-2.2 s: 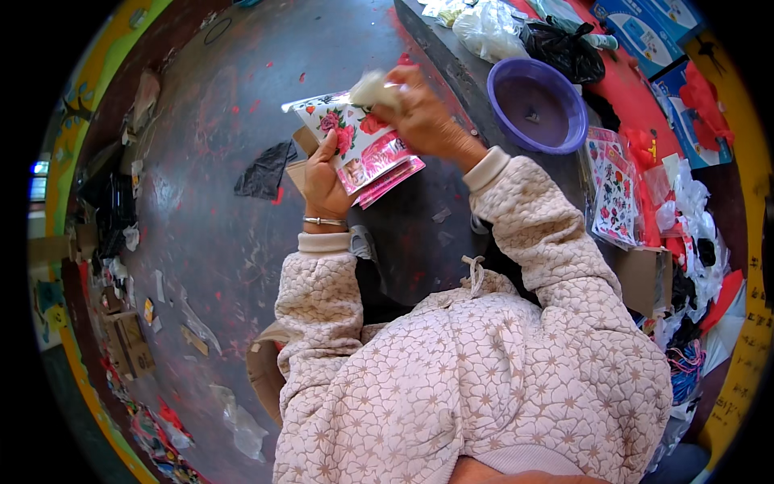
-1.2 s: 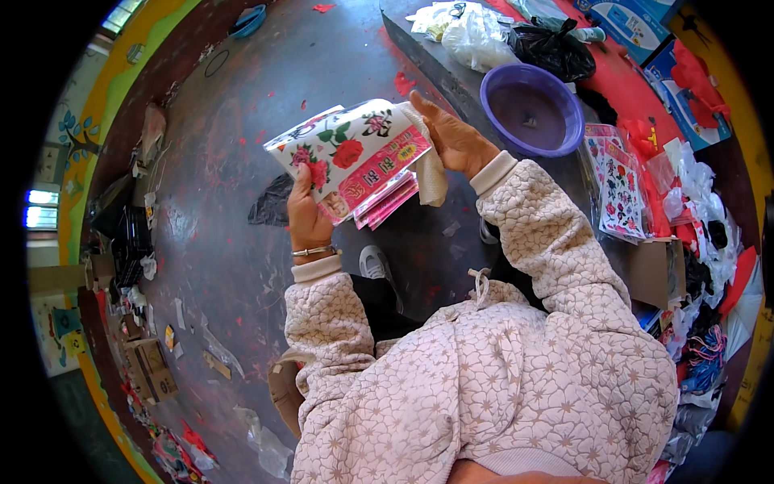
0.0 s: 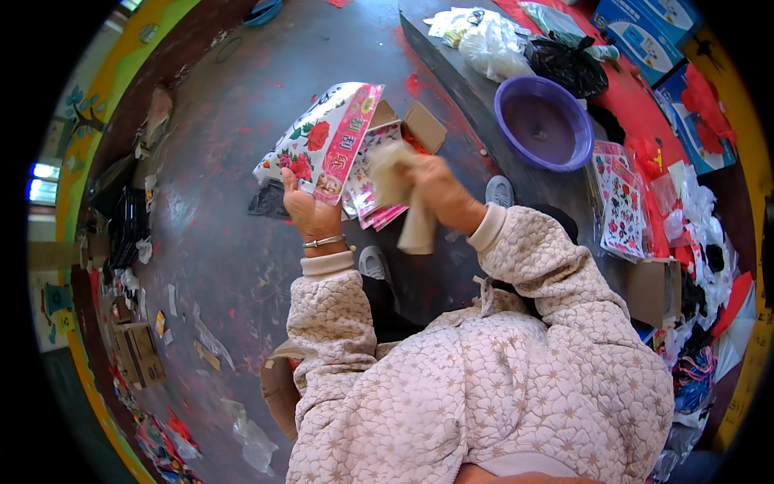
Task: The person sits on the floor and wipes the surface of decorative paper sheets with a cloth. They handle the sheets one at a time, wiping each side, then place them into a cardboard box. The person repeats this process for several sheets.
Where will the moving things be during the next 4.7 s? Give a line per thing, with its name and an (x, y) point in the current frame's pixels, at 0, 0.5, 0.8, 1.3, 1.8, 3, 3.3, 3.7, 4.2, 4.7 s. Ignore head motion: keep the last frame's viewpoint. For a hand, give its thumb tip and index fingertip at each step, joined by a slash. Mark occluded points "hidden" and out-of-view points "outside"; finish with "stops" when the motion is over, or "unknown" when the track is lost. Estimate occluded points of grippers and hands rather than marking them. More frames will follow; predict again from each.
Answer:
cream wiping cloth: (399, 188) (441, 170) (442, 160) (444, 141) (446, 122) (463, 115) (465, 111) (470, 104) (462, 147) (411, 233)
rose and calligraphy sticker sheet: (321, 143) (382, 122) (403, 123) (418, 148) (412, 187) (389, 186) (389, 191) (387, 197) (302, 144) (342, 148)
left hand: (285, 167)/(306, 143) (348, 161)/(360, 140) (327, 167)/(337, 153) (358, 174)/(357, 165) (375, 165)/(358, 147) (329, 156)/(339, 154) (332, 160)/(342, 158) (327, 161)/(337, 157) (306, 193)/(303, 183) (320, 189)/(320, 195)
right hand: (401, 172)/(386, 167) (421, 110)/(415, 108) (486, 93)/(474, 91) (471, 97)/(464, 105) (437, 136)/(434, 141) (462, 95)/(456, 100) (462, 90)/(455, 96) (465, 102)/(476, 102) (460, 133)/(455, 113) (390, 194)/(389, 190)

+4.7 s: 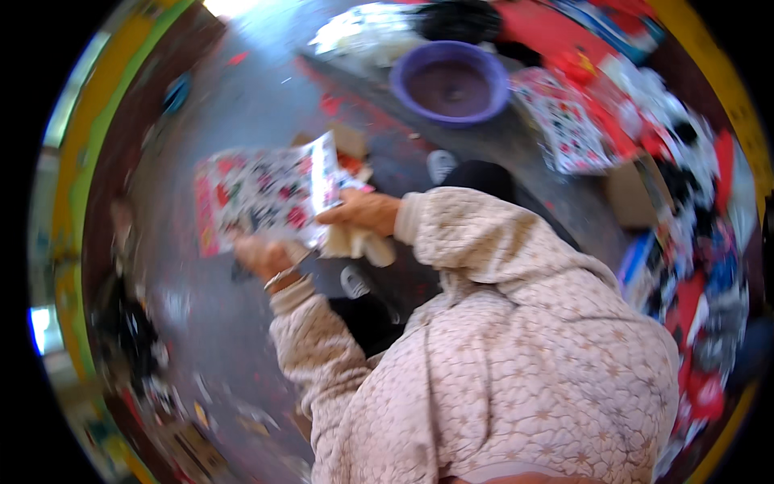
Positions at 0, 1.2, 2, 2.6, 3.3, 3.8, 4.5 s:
cream wiping cloth: (354, 243) (471, 116) (556, 169) (552, 171) (553, 177) (553, 176) (560, 180)
rose and calligraphy sticker sheet: (266, 196) (431, 37) (569, 123) stops
left hand: (267, 238)/(269, 244) (263, 202)/(273, 188) (289, 199)/(298, 190) (290, 198)/(299, 189) (294, 196)/(304, 187) stops
right hand: (317, 218)/(322, 214) (488, 77)/(474, 76) (584, 159)/(578, 157) (580, 160)/(574, 159) (576, 159)/(573, 158) (574, 159)/(571, 157) (575, 154)/(568, 154)

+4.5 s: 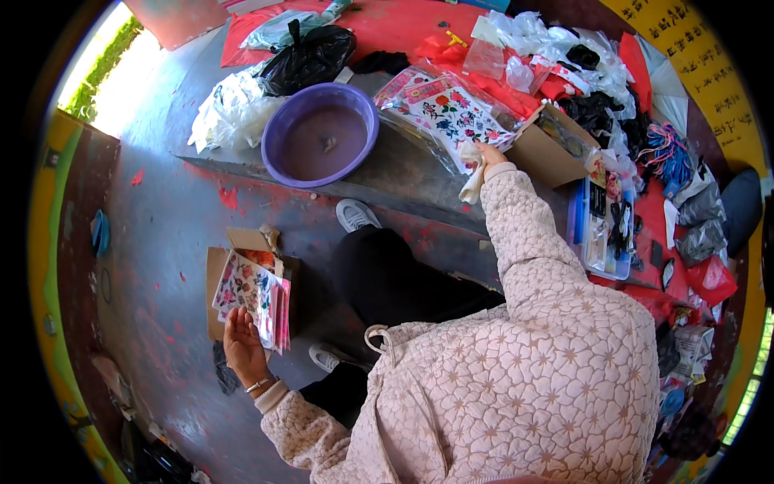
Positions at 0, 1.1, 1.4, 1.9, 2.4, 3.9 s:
cream wiping cloth: (472, 172) (560, 143) (553, 152) (564, 151) stops
rose and calligraphy sticker sheet: (450, 114) (462, 124) (462, 124) (449, 122) (451, 126) (450, 131)
stack of floral sticker sheets: (440, 114) (440, 114) (440, 114) (439, 123) (442, 126) (443, 132)
left hand: (227, 320)/(233, 309) (250, 318)/(255, 310) (260, 324)/(265, 315) (275, 315)/(280, 307) (280, 309)/(284, 305) (285, 307)/(290, 302)
right hand: (475, 140)/(468, 142) (572, 124)/(570, 122) (567, 118)/(574, 116) (471, 137)/(496, 110) (475, 131)/(483, 123) (483, 140)/(488, 135)

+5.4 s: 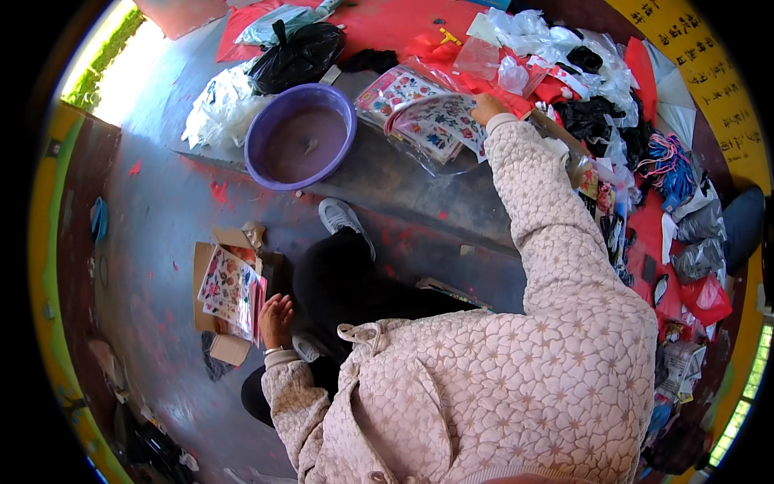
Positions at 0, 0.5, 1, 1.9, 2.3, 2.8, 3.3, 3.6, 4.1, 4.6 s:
stack of floral sticker sheets: (438, 125) (416, 99) (233, 291) (197, 334) (208, 335) (212, 339) (213, 348) (209, 350) stops
left hand: (271, 299)/(277, 294) (238, 297)/(242, 285) (180, 367)/(201, 314) (206, 362)/(195, 354) (198, 363)/(195, 353) (177, 364)/(172, 357) (178, 379)/(171, 374) (177, 378)/(172, 372) (178, 378)/(172, 370) (180, 395)/(172, 370)
right hand: (470, 112)/(470, 100) (459, 88)/(448, 83) (205, 244)/(192, 235) (171, 324)/(169, 320) (187, 323)/(183, 324) (204, 316)/(197, 316) (177, 329)/(196, 344) (167, 332)/(189, 348) (168, 343)/(189, 359) (169, 352)/(187, 356)

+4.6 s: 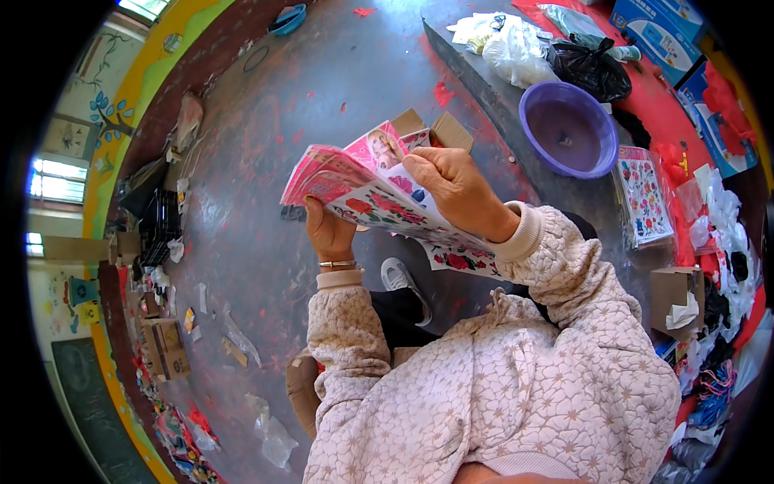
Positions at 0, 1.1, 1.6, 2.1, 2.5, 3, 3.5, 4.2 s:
stack of floral sticker sheets: (381, 200) (396, 194) (397, 206) (391, 210) (395, 198) (385, 217) (406, 211) (406, 211)
multicolored flower and heart sticker sheet: (389, 157) (412, 119) (411, 131) (434, 147) (431, 143) (489, 111) (429, 137) hidden
left hand: (302, 202)/(316, 174) (325, 179)/(327, 169) (320, 184)/(323, 170) (312, 188)/(311, 171) (309, 186)/(311, 168) (296, 196)/(301, 175) (332, 171)/(339, 160) (332, 171)/(340, 161)
right hand: (407, 161)/(409, 183) (413, 130)/(397, 140) (407, 151)/(399, 156) (429, 126)/(411, 145) (454, 108)/(431, 120) (563, 55)/(546, 56) (431, 101)/(421, 118) (419, 117)/(406, 128)

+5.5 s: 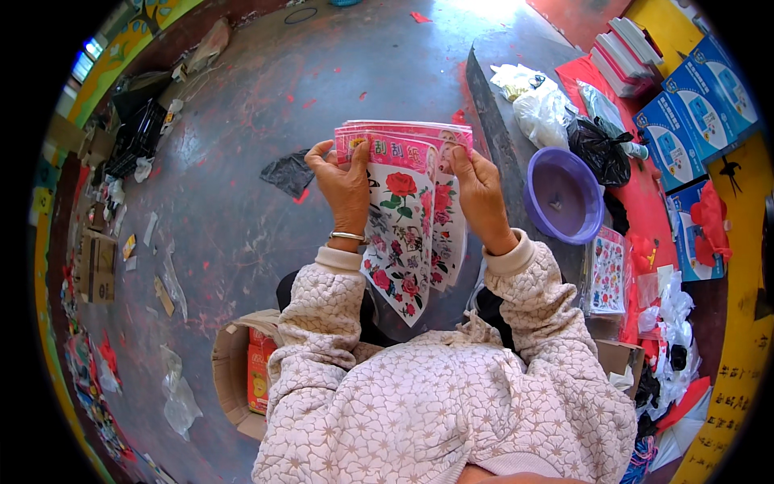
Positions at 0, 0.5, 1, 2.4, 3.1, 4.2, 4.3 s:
stack of floral sticker sheets: (405, 215) (399, 211) (405, 203) (436, 184) (430, 193) stops
left hand: (364, 140)/(336, 141) (359, 139)/(317, 138) (366, 140)/(327, 134) (413, 175)/(414, 164) (410, 181)/(413, 171) (416, 187)/(419, 175) (417, 187)/(420, 174)
right hand: (453, 151)/(441, 159) (426, 192)/(427, 140) (446, 169)/(438, 148) (491, 139)/(487, 124) (440, 144)/(447, 121) stops

